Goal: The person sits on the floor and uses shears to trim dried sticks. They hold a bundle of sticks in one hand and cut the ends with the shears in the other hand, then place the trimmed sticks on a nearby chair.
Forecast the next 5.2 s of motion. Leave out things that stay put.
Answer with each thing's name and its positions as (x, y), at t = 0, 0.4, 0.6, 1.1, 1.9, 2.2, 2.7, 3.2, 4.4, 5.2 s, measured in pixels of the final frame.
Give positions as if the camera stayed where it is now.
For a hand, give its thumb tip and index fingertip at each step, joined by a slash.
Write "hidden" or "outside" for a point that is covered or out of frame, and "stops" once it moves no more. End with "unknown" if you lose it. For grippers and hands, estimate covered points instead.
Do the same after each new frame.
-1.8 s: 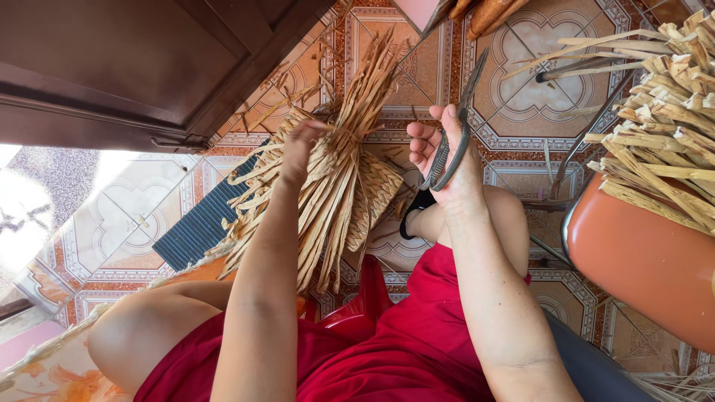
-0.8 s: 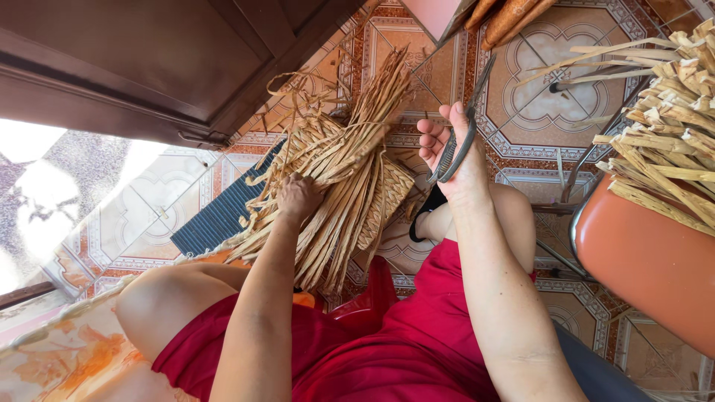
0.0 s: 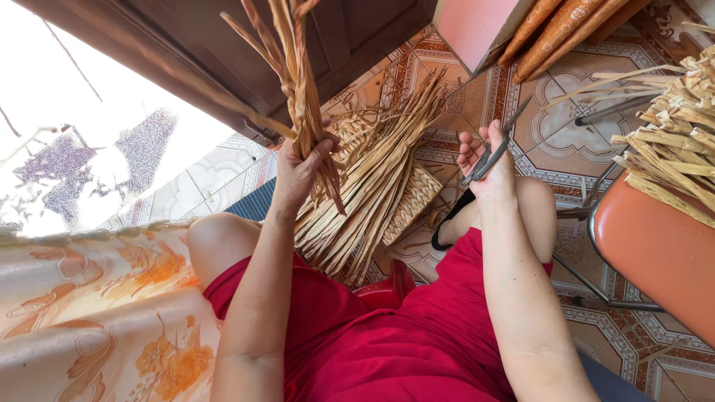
metal shears: (499, 140) (488, 157) (489, 165) (446, 211) (531, 198) (706, 231) (496, 192) (421, 211) (369, 230) (398, 262)
bundle of dried sticks: (304, 106) (311, 127) (278, 137) (255, 175) (256, 187) (247, 187) (319, 205) (323, 204) (321, 173) (292, 152)
single twisted dried stick: hidden hidden hidden hidden (403, 194) (477, 188) (395, 182) (362, 213) hidden hidden
left hand: (327, 145)/(327, 126) (338, 170)/(339, 174) (312, 152)/(317, 155) (267, 174)/(274, 160) (239, 174)/(246, 166) (214, 177)/(219, 168) (289, 174)/(305, 178) (314, 179)/(325, 183) (334, 190)/(342, 184) (309, 172)/(315, 155)
right hand: (499, 123)/(486, 132) (483, 140)/(473, 148) (483, 150)/(474, 156) (433, 209)/(429, 200) (504, 194)/(524, 187) (674, 203)/outside (458, 201)/(483, 185) (392, 227)/(407, 204) (353, 257)/(369, 230) (383, 271)/(392, 236)

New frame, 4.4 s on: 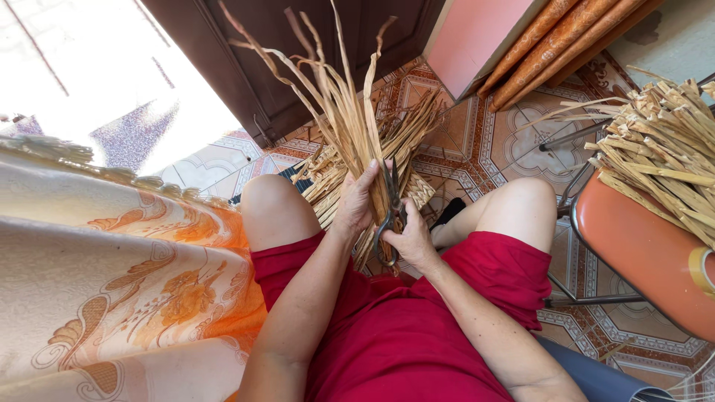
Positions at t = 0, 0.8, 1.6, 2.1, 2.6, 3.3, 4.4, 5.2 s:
metal shears: (394, 207) (418, 239) (482, 170) (480, 188) (464, 179) (432, 188) (435, 190) (443, 197)
bundle of dried sticks: (360, 151) (342, 125) (357, 135) (339, 130) (364, 142) (393, 150) (363, 146) (388, 149)
left hand: (373, 164)/(379, 161) (357, 142)/(360, 131) (369, 158)/(372, 144) (355, 151)/(358, 137) (376, 165)/(379, 153) (381, 163)/(385, 183) (379, 164)/(379, 170) (394, 177)/(395, 183)
right hand: (379, 231)/(394, 208) (405, 246)/(411, 217) (471, 185)/(472, 157) (473, 207)/(463, 180) (460, 187)/(449, 175) (416, 211)/(430, 179) (422, 209)/(434, 183) (429, 210)/(439, 190)

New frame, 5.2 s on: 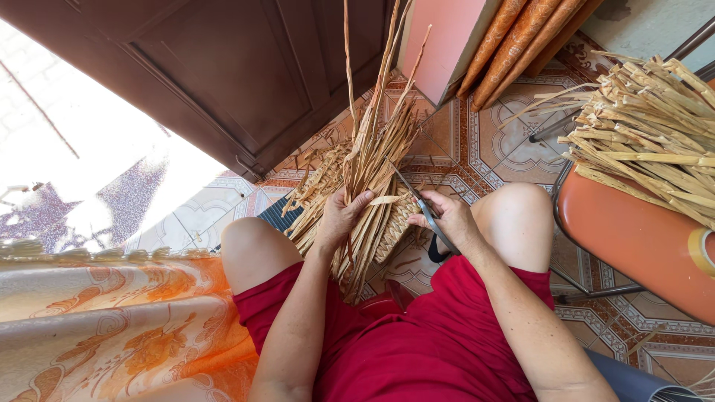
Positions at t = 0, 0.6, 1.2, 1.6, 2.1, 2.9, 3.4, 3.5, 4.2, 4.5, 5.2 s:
metal shears: (422, 205) (434, 195) (432, 196) (435, 192) (438, 195) (441, 191) (446, 189) (456, 181) (470, 182) (495, 179) (512, 164)
bundle of dried sticks: (360, 168) (377, 173) (375, 172) (379, 172) (381, 171) (385, 176) (387, 180) (385, 177) (390, 181) (389, 181) (405, 193)
left hand: (370, 194)/(372, 199) (380, 201)/(378, 200) (376, 198)/(372, 191) (379, 201)/(374, 192) (381, 203)/(377, 194) (386, 206)/(381, 197) (386, 209)/(382, 201) (383, 208)/(381, 199) (384, 215)/(381, 209) (382, 214)/(380, 206) (386, 224)/(383, 213)
right hand: (410, 221)/(417, 199) (420, 209)/(426, 186) (419, 212)/(423, 189) (423, 208)/(427, 189) (422, 209)/(431, 184) (425, 209)/(438, 181) (429, 203)/(440, 182) (438, 198)/(449, 179) (450, 195)/(464, 173) (475, 182)/(482, 168) (496, 173)/(495, 159)

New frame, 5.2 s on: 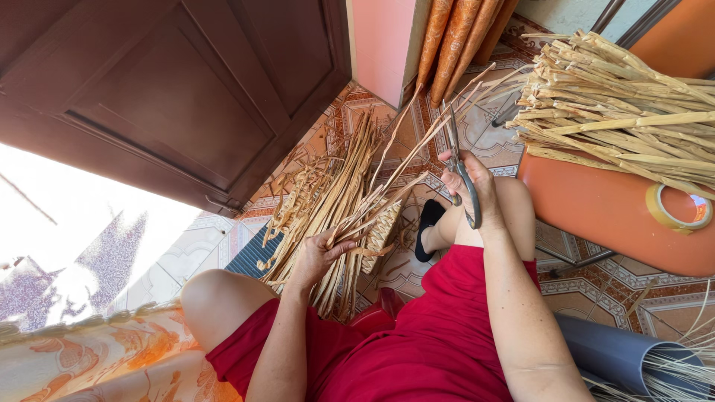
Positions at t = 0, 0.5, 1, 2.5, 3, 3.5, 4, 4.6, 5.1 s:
metal shears: (458, 163) (460, 166) (457, 169) (435, 187) (455, 165) (387, 217) (350, 254) (392, 191) (414, 193)
bundle of dried sticks: (366, 210) (366, 210) (362, 210) (369, 214) (346, 195) (320, 208) (299, 199) (377, 165) (280, 194)
left hand: (354, 245)/(350, 234) (353, 247)/(350, 235) (351, 245)/(347, 236) (355, 245)/(343, 243) (344, 234)/(340, 223) (335, 223)/(333, 237) (314, 215)/(329, 219) (368, 244)/(369, 218) (318, 218)/(325, 210)
right hand: (444, 176)/(443, 160) (440, 176)/(446, 160) (438, 182)/(445, 169) (419, 203)/(423, 186) (437, 178)/(440, 167) (372, 241)/(373, 216) (333, 269)/(337, 237) (365, 200)/(369, 176) (391, 205)/(399, 187)

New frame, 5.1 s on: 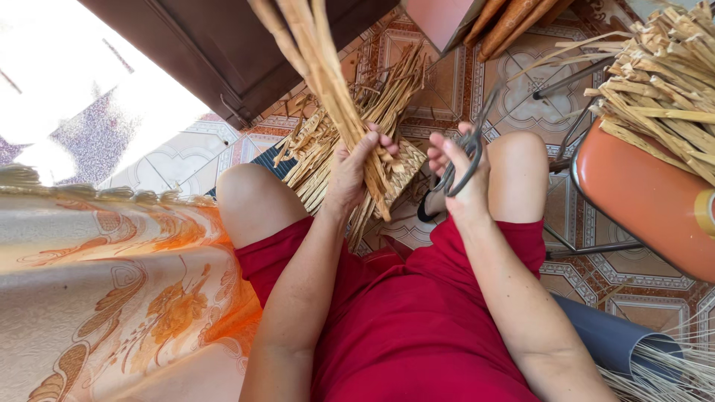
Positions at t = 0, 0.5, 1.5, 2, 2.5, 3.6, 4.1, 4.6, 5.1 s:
metal shears: (475, 136) (441, 156) outside (701, 131) (700, 141) (688, 147) (557, 131) outside (526, 106)
bundle of dried sticks: (338, 100) (351, 113) outside (714, 117) hidden hidden hidden hidden hidden
single long dried stick: hidden hidden hidden hidden hidden (636, 133) (633, 150) hidden hidden
left hand: (373, 136)/(379, 131) (387, 149)/(390, 143) (374, 144)/(367, 120) (359, 147)/(355, 131) (360, 146)/(358, 134) (363, 160)/(360, 151) (360, 162)/(359, 154) (360, 158)/(358, 150) (334, 169)/(324, 158)
right hand: (448, 144)/(458, 128) (423, 157)/(425, 149) outside outside/(710, 120) (690, 131)/(691, 135) (635, 142)/(677, 141) (556, 150)/(566, 122) (704, 124)/outside (504, 118)/(519, 97)

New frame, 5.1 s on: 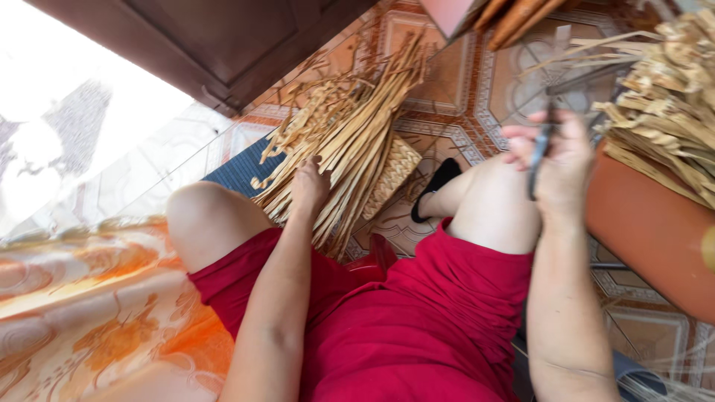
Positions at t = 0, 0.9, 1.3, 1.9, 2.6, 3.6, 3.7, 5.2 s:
metal shears: (545, 132) (448, 117) (450, 112) (457, 112) (454, 114) (400, 206) (401, 212) (505, 190)
bundle of dried sticks: hidden (351, 156) (359, 148) (349, 101) (295, 88) (333, 144) (329, 147) (374, 155)
left hand: (329, 170)/(319, 157) (335, 169)/(330, 159) (359, 169)/(344, 164) (356, 162)/(365, 147) (358, 129)/(364, 131) (354, 153)/(361, 148) (342, 147)/(348, 139) (357, 193)/(366, 207)
right hand: (518, 143)/(538, 119) (431, 135)/(443, 122) (434, 132)/(446, 119) (440, 132)/(453, 119) (439, 130)/(450, 118) (383, 233)/(381, 200) (384, 237)/(383, 207) (463, 211)/(492, 173)

